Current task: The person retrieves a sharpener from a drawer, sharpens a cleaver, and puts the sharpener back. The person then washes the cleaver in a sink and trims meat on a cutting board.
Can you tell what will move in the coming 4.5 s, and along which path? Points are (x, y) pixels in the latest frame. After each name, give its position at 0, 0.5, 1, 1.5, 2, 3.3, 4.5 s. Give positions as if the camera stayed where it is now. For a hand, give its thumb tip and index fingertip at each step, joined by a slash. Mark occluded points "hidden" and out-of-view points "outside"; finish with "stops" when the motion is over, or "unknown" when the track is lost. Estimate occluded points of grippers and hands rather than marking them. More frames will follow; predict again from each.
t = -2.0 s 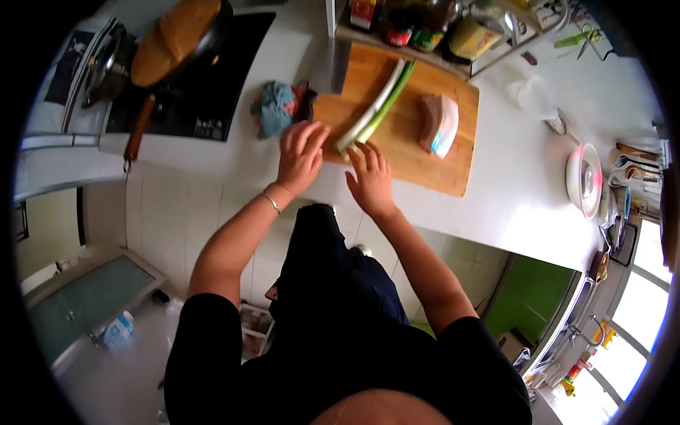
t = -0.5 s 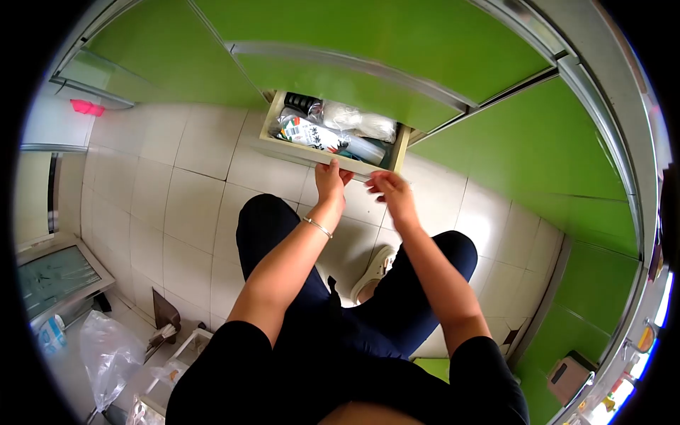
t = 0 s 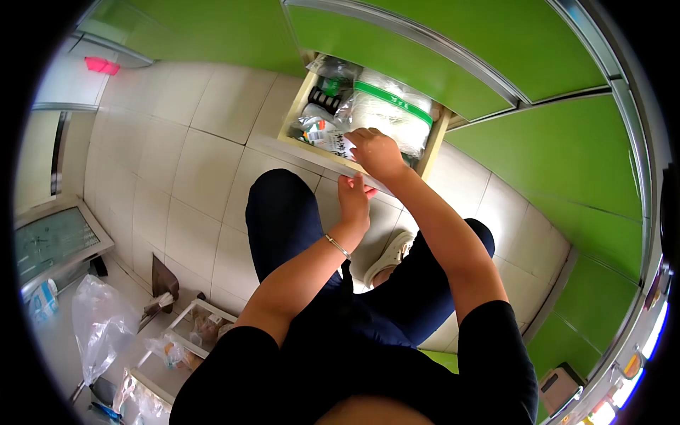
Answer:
red and black knife sharpener: (324, 100) (324, 100) (324, 100) (311, 103) (331, 66) hidden hidden
white printed plastic package: (329, 137) (316, 133) (336, 150) (338, 152) (345, 153) hidden hidden
left hand: (358, 172)/(358, 173) (337, 156)/(335, 133) (324, 156)/(323, 149) (324, 154)/(321, 145) (328, 162)/(320, 136) unknown
right hand: (353, 152)/(349, 137) (347, 149)/(344, 141) (334, 118)/(334, 115) (318, 109)/(317, 93) (329, 69)/(348, 38) unknown

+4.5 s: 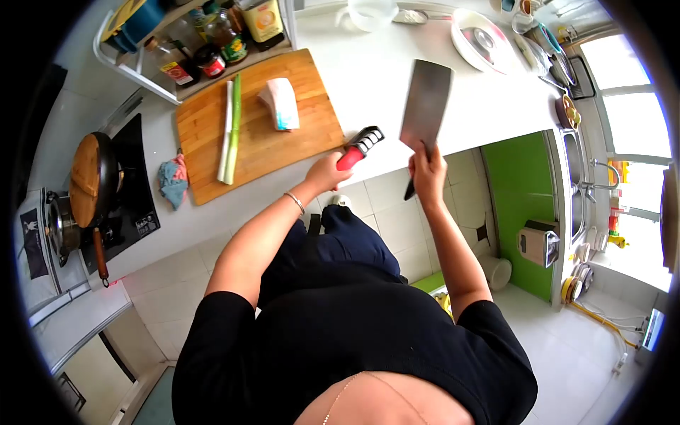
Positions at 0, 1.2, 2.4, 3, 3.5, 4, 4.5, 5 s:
red and black knife sharpener: (359, 148) (372, 150) (372, 153) (371, 152) (370, 153) (376, 151) (365, 155) (371, 152)
steel cleaver with black handle: (425, 109) (366, 123) (370, 127) (380, 114) (369, 116) (411, 202) (370, 118) (405, 213)
left hand: (352, 172)/(343, 168) (367, 165)/(355, 157) (367, 165)/(355, 157) (368, 166)/(355, 155) (368, 165)/(356, 157) (368, 167)/(356, 156) (364, 167)/(351, 158) (364, 169)/(351, 157)
right hand: (418, 145)/(416, 142) (383, 155)/(385, 145) (386, 160)/(390, 154) (390, 147)/(395, 138) (381, 148)/(386, 138) (429, 233)/(432, 223) (381, 149)/(386, 140) (426, 237)/(428, 229)

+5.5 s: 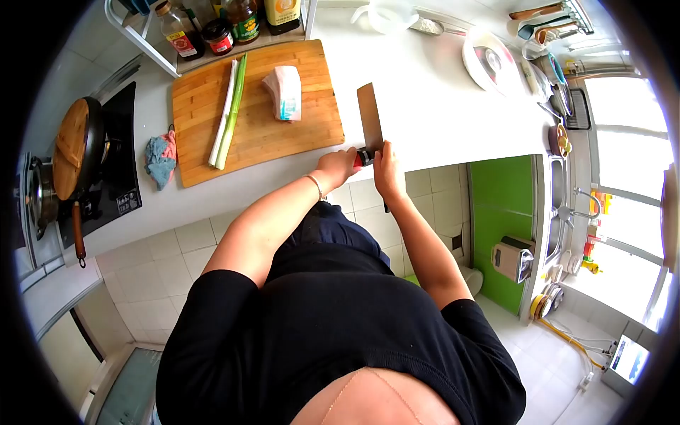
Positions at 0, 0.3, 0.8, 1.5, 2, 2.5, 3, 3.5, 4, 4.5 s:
steel cleaver with black handle: (371, 120) (370, 133) (384, 128) (389, 213) (375, 116) (381, 177) (375, 116) (367, 118) (393, 154) (370, 120)
right hand: (379, 153)/(383, 143) (381, 169)/(385, 161) (385, 164)/(392, 154) (404, 236)/(406, 227) (381, 152)/(388, 140) (393, 207)/(395, 197) (381, 150)/(390, 139) (376, 153)/(383, 142) (397, 190)/(405, 176) (377, 155)/(383, 142)

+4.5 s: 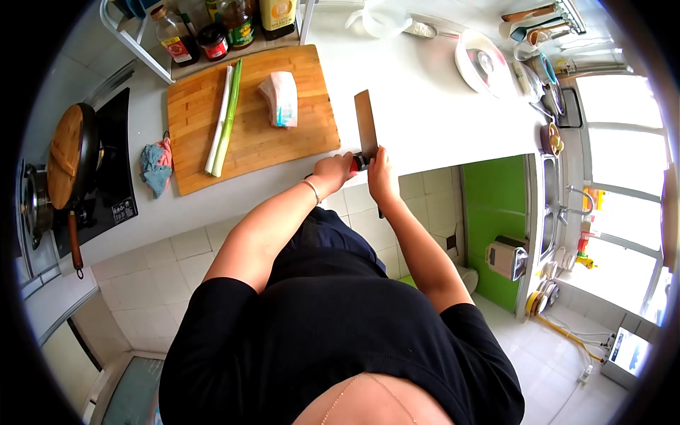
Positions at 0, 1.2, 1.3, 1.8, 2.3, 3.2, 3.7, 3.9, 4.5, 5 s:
steel cleaver with black handle: (365, 125) (362, 127) (365, 125) (367, 130) (396, 185) (387, 222) (368, 123) (365, 126) (383, 155) (365, 125)
right hand: (373, 160)/(379, 147) (372, 162)/(378, 151) (374, 159)/(380, 148) (374, 164)/(380, 153) (398, 218)/(406, 207) (404, 247)/(404, 236) (374, 157)/(381, 146) (373, 160)/(379, 149) (387, 191)/(395, 178) (372, 159)/(378, 148)

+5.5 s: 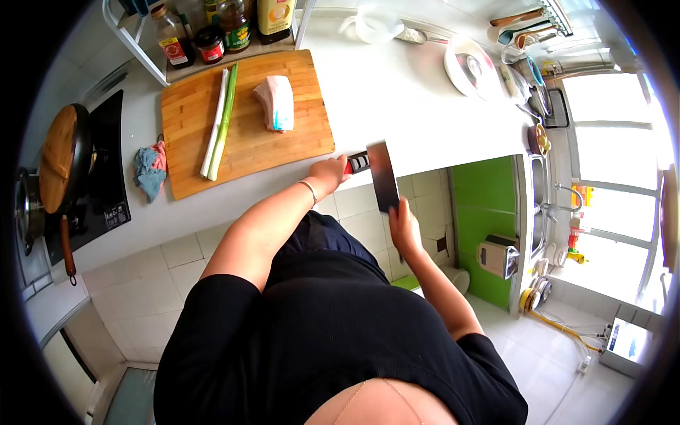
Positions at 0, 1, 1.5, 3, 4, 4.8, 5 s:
steel cleaver with black handle: (384, 177) (390, 220) (368, 127) (366, 136) (366, 132) (370, 127) (365, 131)
right hand: (391, 211)/(397, 200) (402, 240)/(405, 229) (375, 160)/(381, 149) (376, 169)/(380, 159) (375, 165)/(381, 156) (378, 159)/(384, 149) (375, 163)/(380, 154)

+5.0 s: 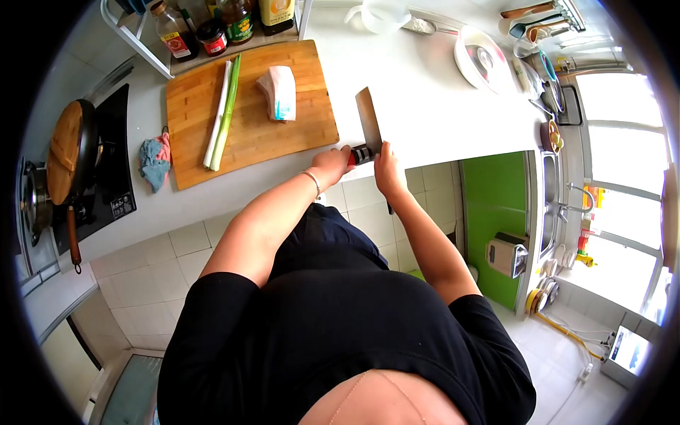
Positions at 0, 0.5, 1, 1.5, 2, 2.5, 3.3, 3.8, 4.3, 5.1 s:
steel cleaver with black handle: (369, 121) (385, 125) (368, 119) (394, 214) (379, 116) (367, 120) (378, 117) (409, 193) (378, 117) (417, 180)
right hand: (378, 155)/(384, 145) (390, 160)/(397, 149) (377, 153)/(384, 142) (405, 241)/(409, 228) (383, 149)/(391, 137) (378, 152)/(383, 141) (387, 149)/(393, 139) (418, 223)/(423, 213) (388, 147)/(394, 138) (420, 192)/(419, 191)

